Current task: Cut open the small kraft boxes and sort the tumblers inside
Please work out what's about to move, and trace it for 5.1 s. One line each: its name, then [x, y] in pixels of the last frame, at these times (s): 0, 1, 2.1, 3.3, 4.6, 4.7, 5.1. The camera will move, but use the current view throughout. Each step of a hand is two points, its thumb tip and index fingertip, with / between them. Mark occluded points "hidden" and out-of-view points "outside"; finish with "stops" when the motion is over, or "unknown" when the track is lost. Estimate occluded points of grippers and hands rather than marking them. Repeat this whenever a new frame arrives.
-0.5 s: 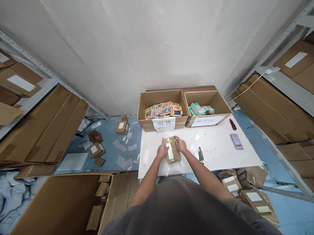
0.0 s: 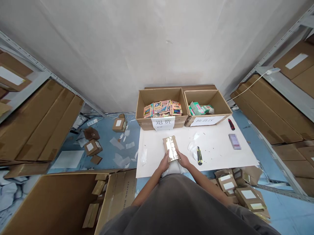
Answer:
black and yellow utility knife: [199, 156] [199, 156] [200, 154] [173, 141] [172, 141] [172, 141] [181, 162]
left hand: [172, 162]/[168, 149] [168, 150]/[164, 140] [172, 156]/[170, 139] stops
right hand: [179, 159]/[175, 148] [180, 147]/[178, 138] [200, 157]/[201, 151] [173, 146]/[173, 137] [173, 145]/[172, 138] [174, 145]/[173, 139] [178, 161]/[176, 157]

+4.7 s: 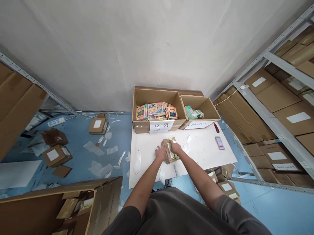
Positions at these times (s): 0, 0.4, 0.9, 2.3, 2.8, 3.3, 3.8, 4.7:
black and yellow utility knife: [171, 144] [181, 165] [187, 156] [195, 153] [199, 160] [199, 159] [199, 152] [199, 148]
left hand: [170, 161]/[168, 144] [170, 161]/[168, 144] [173, 160]/[169, 145] [177, 159]/[176, 146] [177, 159]/[176, 147] [178, 159]/[177, 147] [178, 152]/[176, 142] [180, 151]/[177, 143]
right hand: [172, 149]/[170, 142] [178, 165]/[175, 160] [184, 158]/[187, 150] [187, 155]/[188, 156] [185, 156]/[188, 158] [186, 156]/[188, 158] [191, 153]/[190, 155] [191, 150]/[192, 148]

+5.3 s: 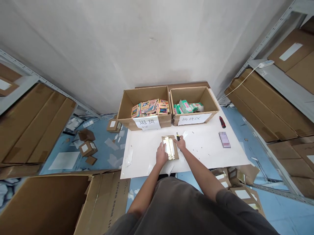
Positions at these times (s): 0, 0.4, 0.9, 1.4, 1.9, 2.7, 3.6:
black and yellow utility knife: [179, 139] [181, 153] [184, 152] [183, 159] [182, 160] [184, 156] [181, 156]
left hand: [166, 154]/[166, 145] [167, 155]/[172, 153] [169, 157]/[172, 149] [169, 158]/[172, 147] [169, 157]/[173, 146] [171, 150]/[172, 139] [170, 150]/[170, 143]
right hand: [174, 140]/[178, 138] [175, 153]/[180, 152] [179, 147]/[180, 150] [177, 155]/[180, 158] [175, 157]/[179, 159] [182, 154]/[181, 157] [179, 156]/[179, 153]

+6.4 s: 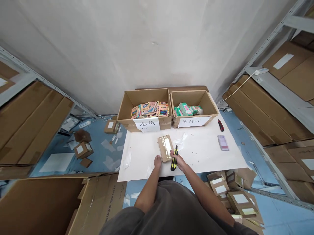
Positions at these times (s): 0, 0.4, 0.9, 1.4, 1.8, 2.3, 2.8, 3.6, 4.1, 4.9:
small taped kraft box: [166, 148] [166, 148] [165, 149] [164, 149] [165, 149] [165, 148] [165, 148] [162, 147] [154, 147] [156, 146]
black and yellow utility knife: [174, 159] [177, 156] [165, 142] [165, 142] [165, 143] [167, 149] [172, 160] [174, 148] [166, 142] [174, 153]
left hand: [159, 153]/[159, 150] [164, 159]/[161, 141] [164, 158]/[162, 142] [165, 158]/[161, 141] [164, 159]/[161, 141] [164, 160]/[161, 142] [164, 160]/[161, 142] [164, 157]/[166, 153] [156, 157]/[160, 149] [159, 155]/[160, 148]
right hand: [172, 155]/[169, 152] [173, 151]/[174, 147] [162, 145]/[162, 137] [163, 147]/[163, 137] [163, 148]/[163, 138] [166, 156]/[166, 148] [172, 166]/[169, 159] [169, 151]/[173, 142] [164, 145]/[165, 137] [170, 155]/[169, 152]

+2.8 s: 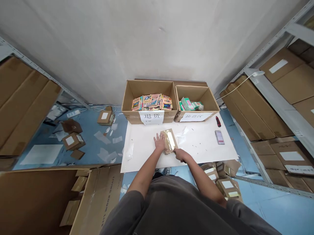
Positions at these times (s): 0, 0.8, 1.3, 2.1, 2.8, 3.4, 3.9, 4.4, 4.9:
small taped kraft box: [169, 141] [166, 140] [158, 140] [160, 139] [159, 139] [160, 139] [160, 139] [160, 140] [166, 141]
black and yellow utility knife: [177, 152] [177, 141] [170, 135] [177, 146] [177, 148] [175, 146] [181, 144] [179, 142] [177, 141]
left hand: [168, 151]/[165, 135] [168, 149]/[170, 145] [160, 149]/[164, 141] [163, 147]/[164, 141] [164, 142]/[164, 131] [165, 138]/[164, 133] [165, 138]/[164, 133] [164, 138]/[162, 133] [162, 149]/[168, 143]
right hand: [177, 157]/[173, 151] [172, 144]/[176, 135] [168, 138]/[170, 131] [174, 147]/[173, 145] [176, 148]/[174, 144] [174, 148]/[172, 143] [181, 146]/[181, 141] unknown

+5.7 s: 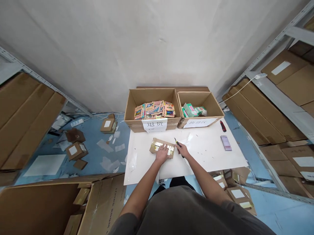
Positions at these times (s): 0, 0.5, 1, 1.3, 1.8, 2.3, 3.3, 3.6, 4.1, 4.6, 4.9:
black and yellow utility knife: [180, 148] [179, 152] [178, 154] [179, 151] [179, 150] [181, 149] [179, 156] [180, 153] [180, 153] [183, 154] [189, 155]
left hand: [169, 156]/[170, 149] [168, 157]/[169, 149] [168, 158]/[169, 151] [168, 158]/[169, 150] [168, 160]/[170, 151] [168, 159]/[170, 151] [167, 150]/[168, 143] stops
right hand: [175, 144]/[175, 144] [177, 153]/[178, 154] [176, 154]/[177, 155] [176, 153]/[178, 154] [179, 154]/[180, 153] [179, 153]/[181, 154] [174, 151]/[178, 153] [180, 152]/[178, 153] [178, 154]/[178, 150] [183, 155]/[184, 153] [187, 156]/[188, 153]

